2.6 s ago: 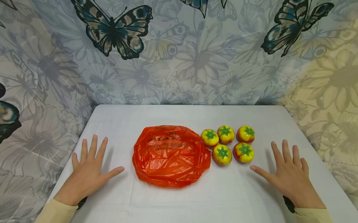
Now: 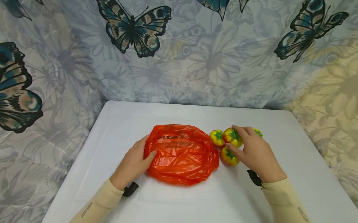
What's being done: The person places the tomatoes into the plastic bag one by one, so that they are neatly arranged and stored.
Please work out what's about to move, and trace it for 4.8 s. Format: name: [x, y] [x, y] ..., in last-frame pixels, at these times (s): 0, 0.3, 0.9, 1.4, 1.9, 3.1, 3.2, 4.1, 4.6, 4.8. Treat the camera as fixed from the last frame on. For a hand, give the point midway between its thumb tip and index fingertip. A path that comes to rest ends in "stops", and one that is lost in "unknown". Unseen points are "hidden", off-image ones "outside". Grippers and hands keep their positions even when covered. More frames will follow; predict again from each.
yellow-red tomato with green top: [233, 138] [210, 133] [175, 134] [168, 138] stops
right hand: [235, 136] [212, 131] [175, 134] [168, 137] [168, 137] [169, 137] [171, 138] [234, 155] stops

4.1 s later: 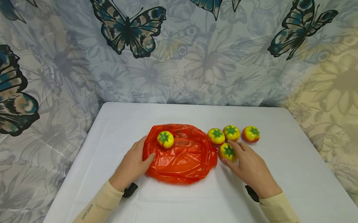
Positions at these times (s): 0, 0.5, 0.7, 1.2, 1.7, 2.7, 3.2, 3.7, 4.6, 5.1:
yellow-red tomato with green top: [228, 153] [228, 153] [228, 153] [230, 151] [218, 140] [185, 134] [181, 136] stops
right hand: [231, 152] [230, 153] [230, 154] [232, 151] [221, 140] [187, 134] [183, 135] [183, 136] [183, 137] [186, 135]

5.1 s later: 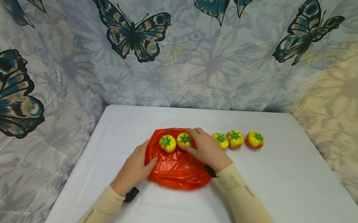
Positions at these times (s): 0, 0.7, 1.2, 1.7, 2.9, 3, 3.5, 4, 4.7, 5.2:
yellow-red tomato with green top: [255, 140] [255, 140] [255, 140] [255, 140] [255, 135] [253, 135] [235, 136] [205, 142] [172, 157] [164, 162]
right hand: [189, 139] [249, 132] [258, 134] [258, 136] [256, 132] [253, 132] [235, 134] [204, 143] [170, 159] [162, 164]

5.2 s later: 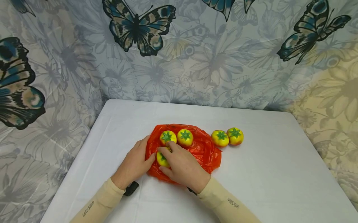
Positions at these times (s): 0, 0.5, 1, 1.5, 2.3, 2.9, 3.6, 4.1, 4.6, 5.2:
yellow-red tomato with green top: [235, 136] [235, 136] [235, 136] [235, 136] [235, 136] [236, 136] [242, 133] [238, 131] [218, 136] [198, 147]
right hand: [163, 159] [163, 159] [163, 160] [166, 159] [241, 130] [239, 136] [245, 132] [241, 131] [221, 136] [199, 148]

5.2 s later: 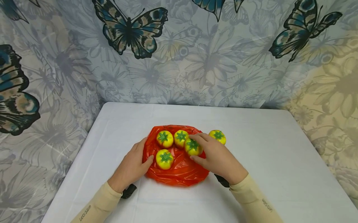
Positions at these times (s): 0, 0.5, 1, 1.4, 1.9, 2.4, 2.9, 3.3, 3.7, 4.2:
yellow-red tomato with green top: [194, 147] [186, 153] [184, 156] [182, 157] [181, 159] stops
right hand: [195, 148] [187, 155] [185, 158] [184, 159] [184, 161] [183, 162] [183, 163] [186, 159] [210, 138] [221, 135]

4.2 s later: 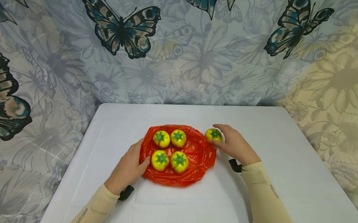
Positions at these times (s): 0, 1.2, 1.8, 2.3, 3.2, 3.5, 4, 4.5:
yellow-red tomato with green top: [214, 137] [215, 135] [215, 134] [213, 134] [208, 137] [203, 139] [199, 142] [194, 145]
right hand: [218, 134] [218, 135] [219, 132] [216, 133] [211, 137] [206, 139] [201, 141] [197, 146]

